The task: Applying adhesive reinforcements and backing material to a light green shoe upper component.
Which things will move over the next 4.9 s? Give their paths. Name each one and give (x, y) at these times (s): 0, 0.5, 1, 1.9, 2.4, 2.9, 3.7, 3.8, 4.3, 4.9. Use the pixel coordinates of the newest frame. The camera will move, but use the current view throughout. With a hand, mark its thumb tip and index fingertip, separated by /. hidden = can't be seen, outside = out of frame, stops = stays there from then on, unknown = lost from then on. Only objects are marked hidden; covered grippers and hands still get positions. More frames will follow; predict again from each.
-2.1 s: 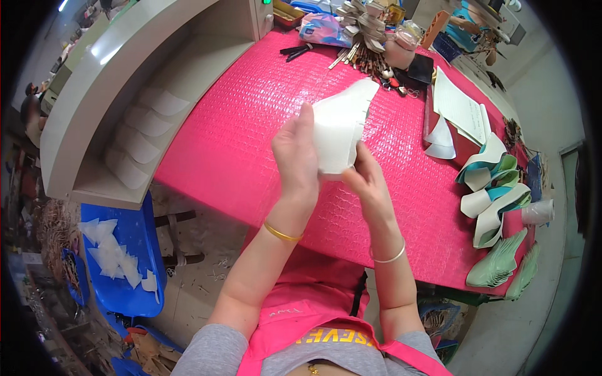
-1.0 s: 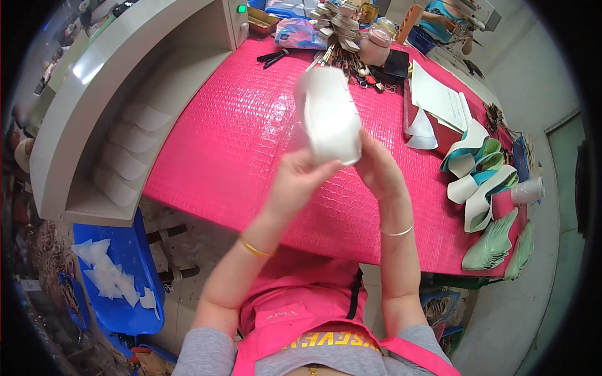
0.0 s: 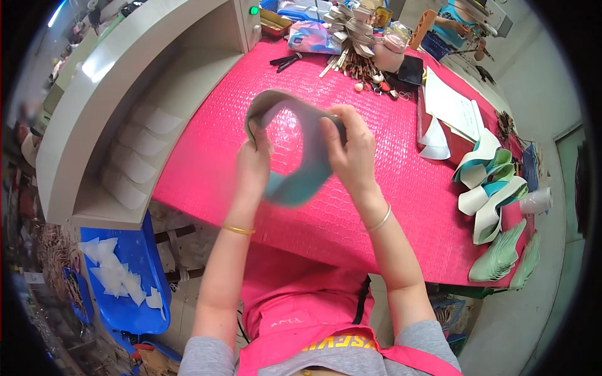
light green shoe upper with teal and white lining: (303, 150) (319, 143) (335, 109) (341, 156) (350, 190) (352, 180) (342, 184) (339, 182) (328, 169) (328, 177)
left hand: (266, 125)/(262, 127) (251, 96)/(312, 85) (336, 122)/(350, 120) (313, 185)/(340, 175) (330, 253)/(337, 248) (351, 213)/(353, 201) (337, 224)/(340, 217) (333, 218)/(335, 211) (339, 199)/(330, 198) (341, 225)/(347, 203)
right hand: (316, 124)/(330, 112) (364, 119)/(377, 103) (418, 74)/(390, 80) (348, 94)/(355, 111) (392, 186)/(410, 179) (389, 211)/(387, 200) (368, 214)/(366, 206) (370, 209)/(368, 202) (357, 200)/(359, 187) (358, 195)/(361, 186)

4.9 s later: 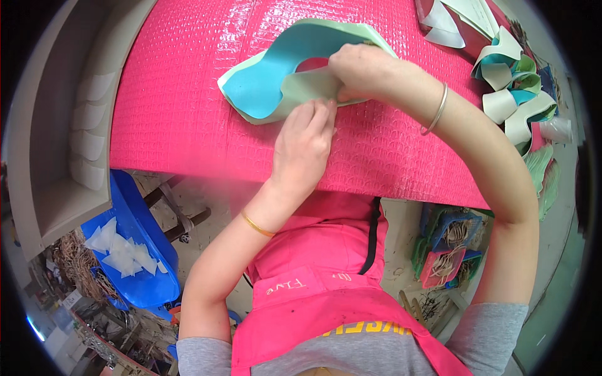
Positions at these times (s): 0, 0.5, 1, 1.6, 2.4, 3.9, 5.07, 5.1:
light green shoe upper with teal and white lining: (299, 73) (302, 71) (302, 64) (388, 52) (349, 47) (316, 72) (351, 58) (346, 57)
left hand: (330, 134)/(332, 103) (353, 126)/(359, 96) (370, 118)/(375, 90) (381, 123)/(377, 108) (389, 108)/(390, 85) (312, 153)/(314, 124) (356, 141)/(359, 108) (357, 140)/(360, 107)
right hand: (347, 92)/(349, 80) (361, 87)/(356, 76) (375, 83)/(363, 69) (409, 76)/(397, 62) (381, 62)/(378, 56) (333, 106)/(325, 89) (368, 94)/(362, 85) (370, 93)/(364, 85)

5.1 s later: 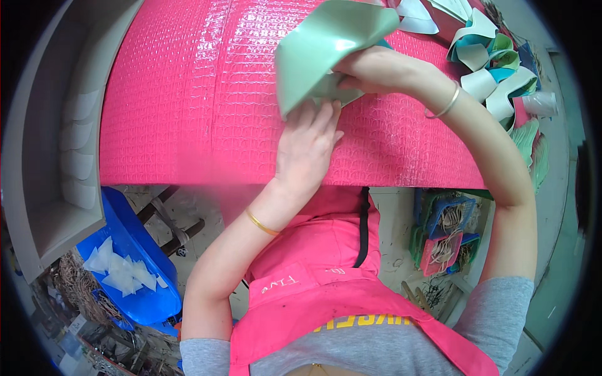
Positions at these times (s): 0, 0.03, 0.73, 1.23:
light green shoe upper with teal and white lining: (325, 55) (320, 55) (344, 49) (362, 64)
left hand: (338, 135)/(337, 102) (339, 134)/(338, 102) (363, 119)/(361, 90) (381, 135)/(367, 106)
right hand: (345, 88)/(338, 80) (347, 87)/(340, 79) (362, 69)/(358, 61) (360, 113)/(341, 91)

